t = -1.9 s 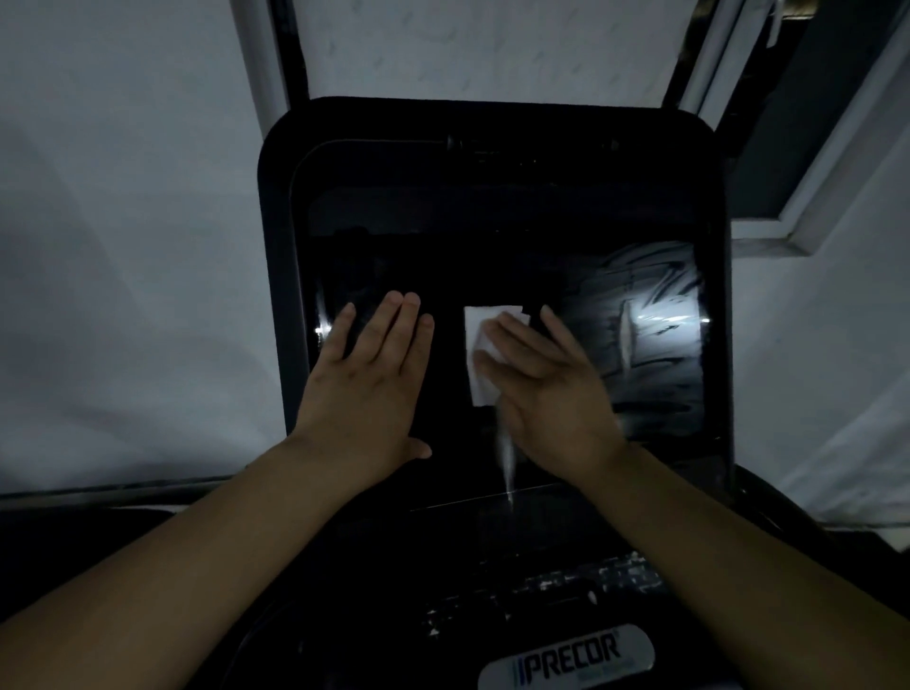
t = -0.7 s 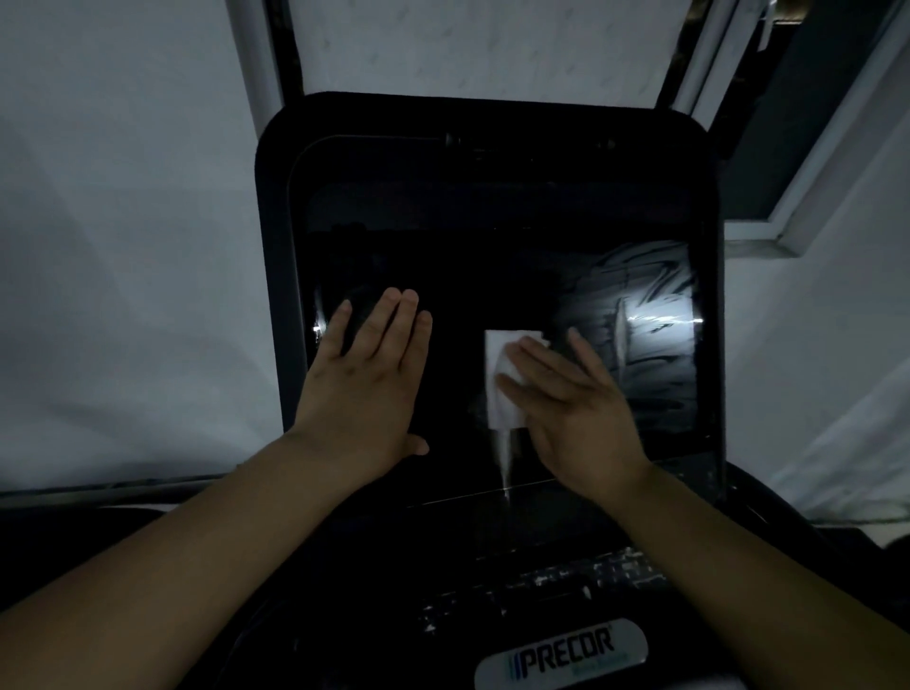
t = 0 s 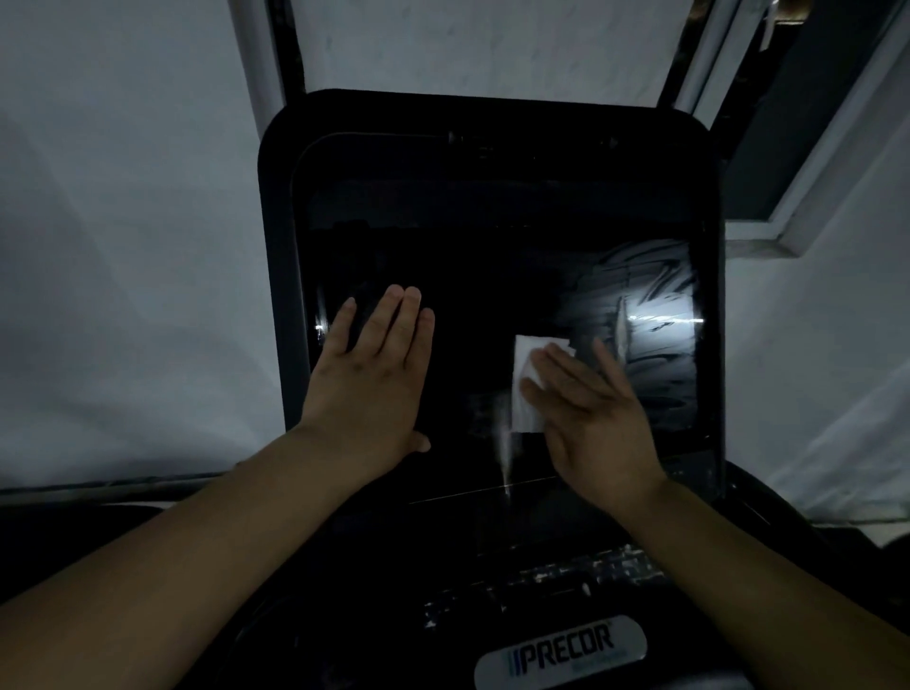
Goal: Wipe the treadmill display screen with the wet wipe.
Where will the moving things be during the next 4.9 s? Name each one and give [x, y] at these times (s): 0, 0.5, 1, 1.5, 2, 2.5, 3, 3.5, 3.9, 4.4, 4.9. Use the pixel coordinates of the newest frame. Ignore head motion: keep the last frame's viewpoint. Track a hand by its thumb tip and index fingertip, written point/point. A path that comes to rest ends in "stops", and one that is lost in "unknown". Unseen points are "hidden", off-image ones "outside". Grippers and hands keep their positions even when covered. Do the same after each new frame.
white wet wipe: [539, 381] [569, 378] [526, 406] [529, 410] [493, 431] [488, 450] [477, 470] [469, 479] [553, 470] [582, 448] [564, 414]
right hand: [557, 406]/[538, 378] [586, 407]/[564, 377] [547, 430]/[524, 404] [552, 441]/[526, 408] [516, 460]/[491, 430] [510, 480]/[485, 447] [490, 506]/[471, 466] [483, 507]/[462, 475] [561, 503]/[547, 468] [592, 473]/[576, 445] [581, 440]/[561, 409]

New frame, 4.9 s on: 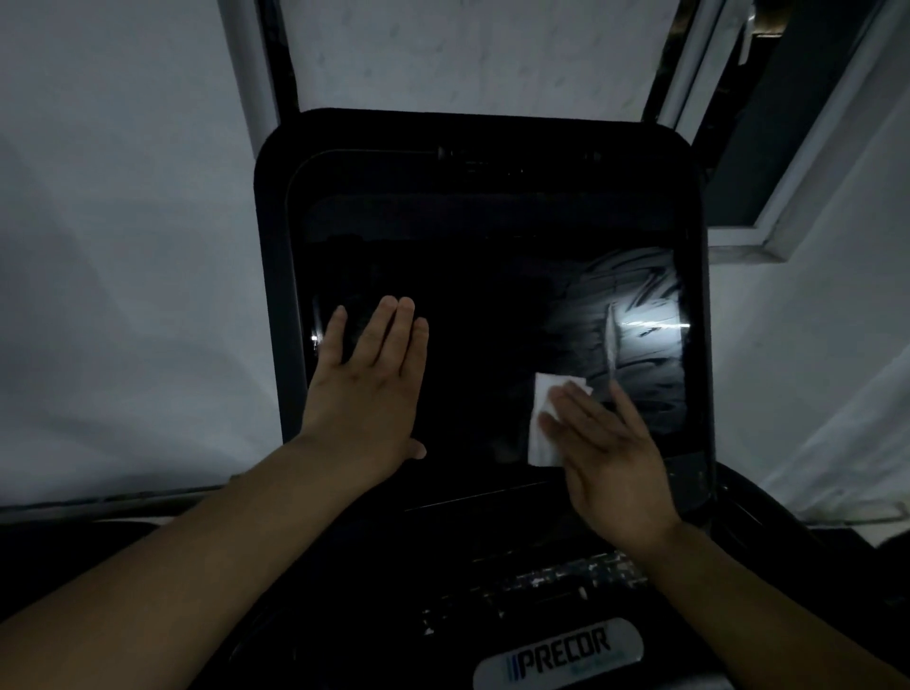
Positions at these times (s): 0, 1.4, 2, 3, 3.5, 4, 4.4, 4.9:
white wet wipe: [556, 418] [490, 306] [563, 293] [599, 293] [603, 305] [614, 317] [630, 317] [594, 329]
left hand: [433, 438]/[416, 308] [439, 435]/[419, 304] [521, 408]/[488, 279] [541, 357]/[552, 260] stops
right hand: [573, 444]/[553, 414] [510, 330]/[490, 311] [580, 317]/[558, 298] [617, 321]/[590, 300] [620, 336]/[594, 313] [628, 343]/[602, 320] [645, 342]/[620, 316] [610, 352]/[587, 330]

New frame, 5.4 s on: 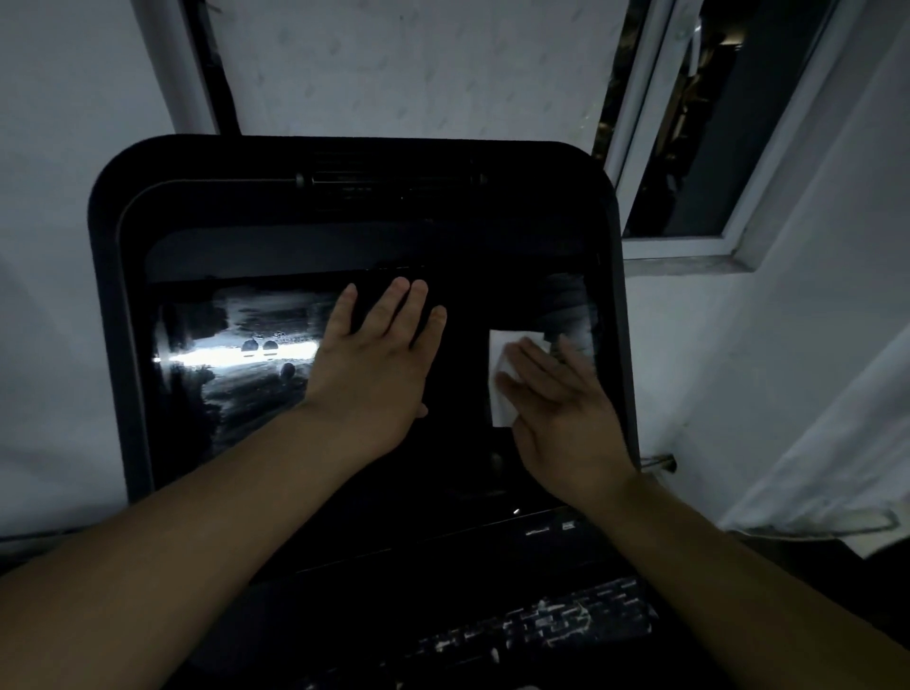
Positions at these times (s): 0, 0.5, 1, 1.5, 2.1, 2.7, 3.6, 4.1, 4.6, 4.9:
white wet wipe: [515, 376] [521, 335] [487, 395] [507, 398] [516, 408] [534, 399] [470, 467] [427, 481] [502, 477] [553, 466]
left hand: [433, 396]/[439, 292] [432, 398]/[438, 293] [433, 396]/[438, 293] [433, 396]/[438, 293] [432, 396]/[438, 294] [432, 414]/[437, 295] stops
right hand: [524, 406]/[507, 378] [531, 372]/[515, 338] [499, 426]/[480, 393] [512, 430]/[499, 396] [528, 438]/[507, 403] [542, 435]/[528, 396] [475, 518]/[469, 469] [432, 524]/[429, 480] [496, 517]/[500, 478] [556, 499]/[551, 464]

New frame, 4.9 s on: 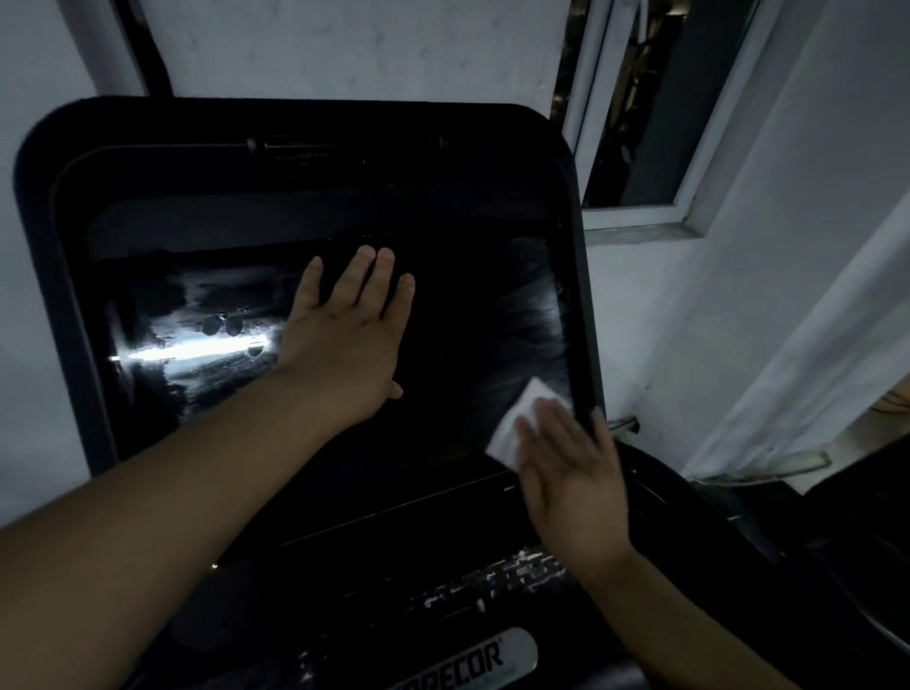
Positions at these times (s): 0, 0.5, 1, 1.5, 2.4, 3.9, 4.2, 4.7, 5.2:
white wet wipe: [526, 424] [521, 406] [509, 406] [501, 377] [467, 323] [552, 344] [477, 444] [456, 450] [385, 235]
left hand: [406, 381]/[404, 262] [407, 381]/[405, 261] [405, 382]/[404, 261] [404, 381]/[403, 261] [406, 380]/[404, 261] [404, 382]/[403, 262] [406, 382]/[405, 261] [327, 449]/[312, 321] [293, 468]/[263, 341]
right hand: [530, 454]/[524, 423] [522, 417]/[521, 401] [518, 398]/[506, 391] [523, 363]/[518, 363] [467, 376]/[456, 333] [557, 411]/[542, 360] [485, 528]/[465, 455] [462, 547]/[443, 468] [396, 310]/[371, 236]

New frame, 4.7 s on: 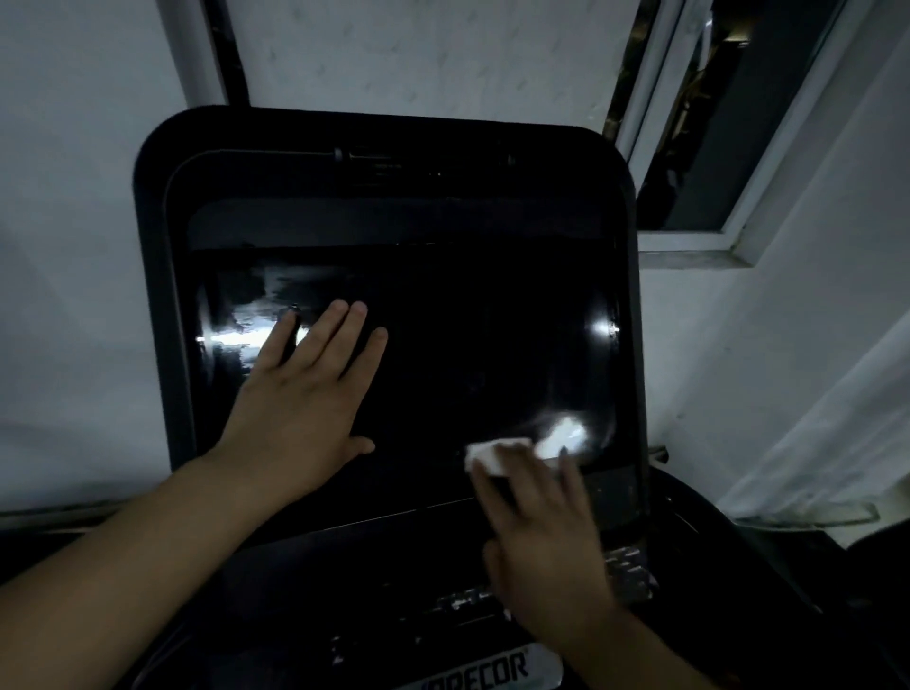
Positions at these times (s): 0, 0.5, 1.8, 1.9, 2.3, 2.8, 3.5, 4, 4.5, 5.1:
white wet wipe: [498, 457] [450, 244] [383, 328] [380, 274] [250, 406] [238, 364] [361, 476] [444, 475] [240, 381] [230, 510]
left hand: [377, 442]/[376, 320] [345, 456]/[332, 335] [199, 552]/[191, 399] [204, 546]/[190, 396] [200, 551]/[183, 395] [203, 551]/[179, 393] [224, 518]/[188, 378] [220, 518]/[190, 382] [218, 511]/[188, 380] [211, 495]/[189, 383]
right hand: [499, 552]/[483, 473] [453, 316]/[435, 244] [399, 416]/[372, 340] [389, 358]/[361, 270] [254, 494]/[248, 428] [248, 444]/[232, 373] [345, 575]/[345, 483] [431, 570]/[433, 478] [229, 470]/[235, 383] [258, 499]/[250, 498]

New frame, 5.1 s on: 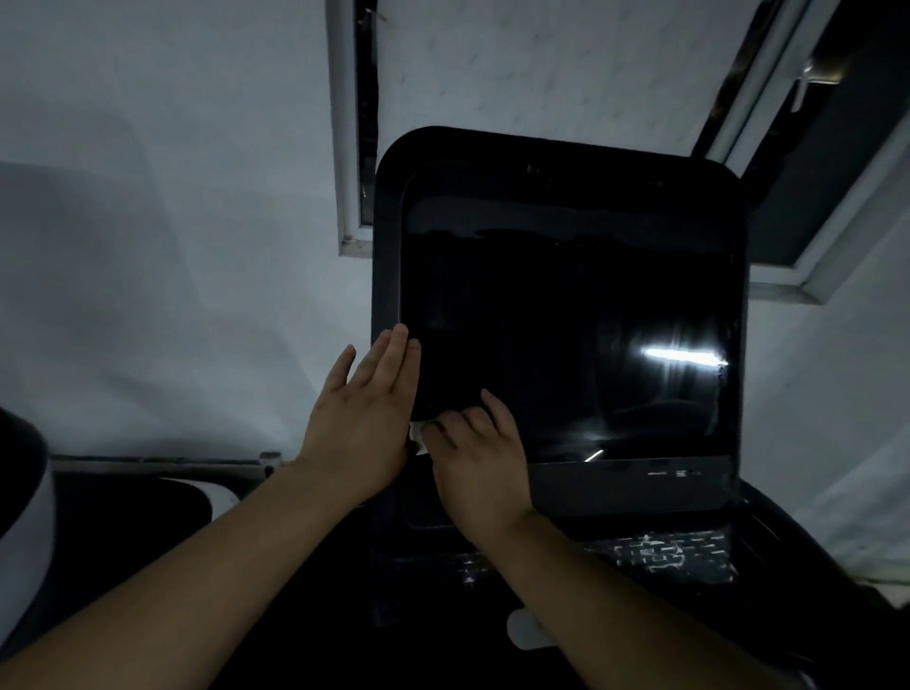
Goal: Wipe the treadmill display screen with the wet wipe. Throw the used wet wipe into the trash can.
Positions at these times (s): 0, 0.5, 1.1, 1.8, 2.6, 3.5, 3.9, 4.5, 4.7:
white wet wipe: [419, 437] [426, 435] [662, 402] outside hidden hidden hidden outside outside
left hand: [412, 422]/[411, 333] [403, 456]/[396, 345] [512, 463]/[503, 331] outside unknown
right hand: [442, 431]/[432, 430] [450, 441]/[445, 440] [688, 440]/[690, 429] outside unknown

